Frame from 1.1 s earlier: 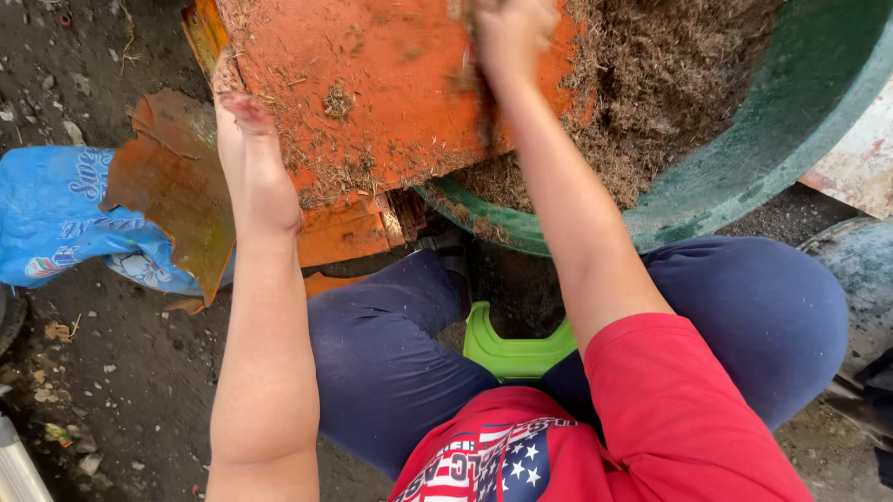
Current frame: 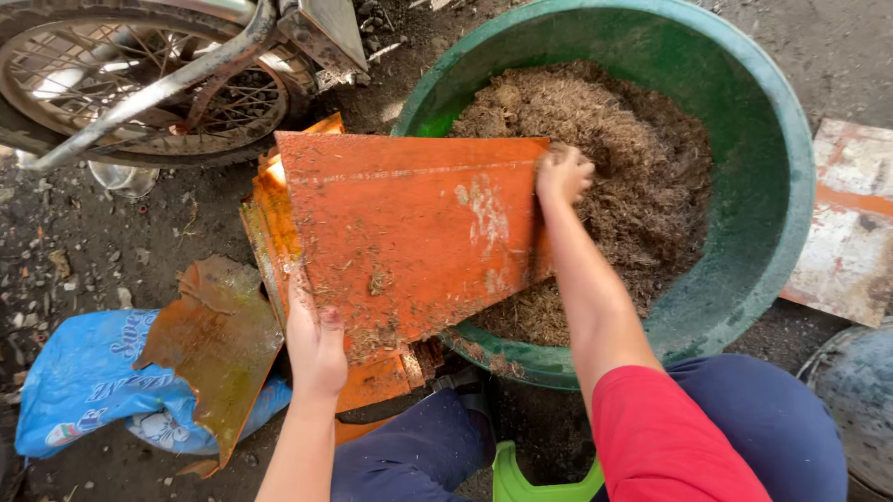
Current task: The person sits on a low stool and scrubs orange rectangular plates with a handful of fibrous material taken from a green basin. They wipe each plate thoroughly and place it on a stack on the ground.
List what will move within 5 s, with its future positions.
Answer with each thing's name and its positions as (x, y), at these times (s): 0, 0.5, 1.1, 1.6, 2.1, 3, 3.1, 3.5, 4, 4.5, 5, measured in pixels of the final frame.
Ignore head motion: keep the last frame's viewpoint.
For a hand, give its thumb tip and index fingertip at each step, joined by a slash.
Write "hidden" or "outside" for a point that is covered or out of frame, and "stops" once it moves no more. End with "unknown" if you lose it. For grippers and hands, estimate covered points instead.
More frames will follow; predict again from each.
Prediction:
orange rectangular plate with white marks: (412, 233) (412, 231) (430, 209) (441, 202) (427, 203) (420, 216) (420, 227) (414, 231) stops
handful of brown fibre: (561, 158) (573, 196) (434, 204) (341, 198) (426, 223) (472, 228) (386, 221) (543, 201) (408, 249) (550, 200) (324, 179)
left hand: (326, 304)/(293, 262) (321, 309)/(298, 267) (244, 252)/(307, 201) (281, 234)/(310, 200) (254, 239)/(308, 192) (259, 251)/(297, 218) (269, 256)/(299, 225) (286, 283)/(287, 253) (290, 292)/(286, 251) (288, 295)/(285, 257) (280, 302)/(287, 255)
right hand: (543, 153)/(552, 142) (558, 190)/(567, 182) (422, 200)/(436, 177) (336, 223)/(328, 192) (405, 239)/(399, 222) (431, 229)/(442, 214) (370, 240)/(373, 218) (515, 206)/(521, 190) (383, 265)/(391, 233) (524, 190)/(557, 178) (303, 210)/(299, 175)

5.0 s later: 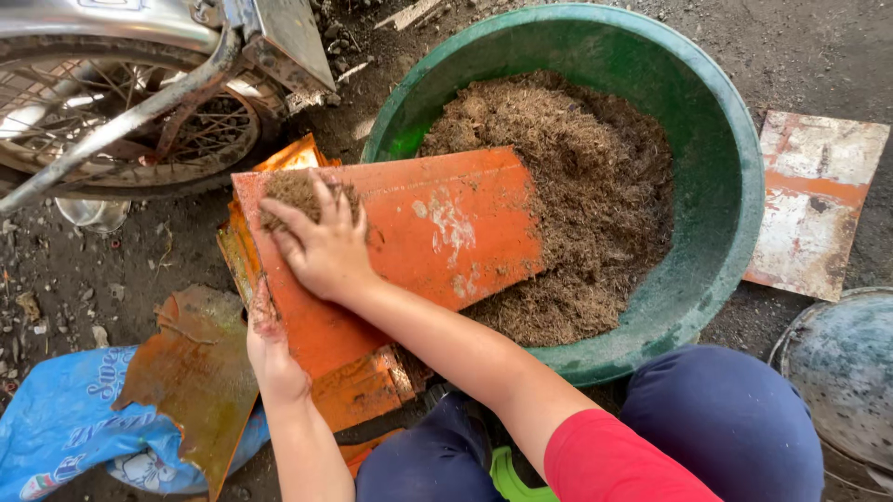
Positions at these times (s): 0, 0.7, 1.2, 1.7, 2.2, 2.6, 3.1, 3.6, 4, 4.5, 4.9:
orange rectangular plate with white marks: (388, 247) (391, 252) (391, 249) (387, 248) (394, 245) (385, 246) (375, 276) (408, 309) (425, 293) stops
handful of brown fibre: (300, 199) (366, 151) (338, 241) (327, 238) (268, 166) (415, 248) (366, 260) (523, 207) (406, 262) (502, 145) (455, 154)
left hand: (262, 325)/(267, 278) (279, 323)/(270, 283) (253, 328)/(267, 279) (265, 335)/(269, 274) (256, 343)/(265, 275) (231, 331)/(268, 280) (274, 345)/(252, 332) (299, 378)/(291, 369) (315, 377)/(316, 384) (331, 382)/(331, 391) (334, 387)/(336, 394)
right hand: (281, 232)/(274, 198) (352, 168)/(353, 138) (336, 264)/(317, 236) (308, 259)/(300, 221) (252, 202)/(236, 165) (400, 270)/(397, 251) (355, 290)/(348, 260) (510, 222)/(505, 215) (395, 279)/(383, 260) (484, 173)/(475, 156) (450, 177)/(437, 173)

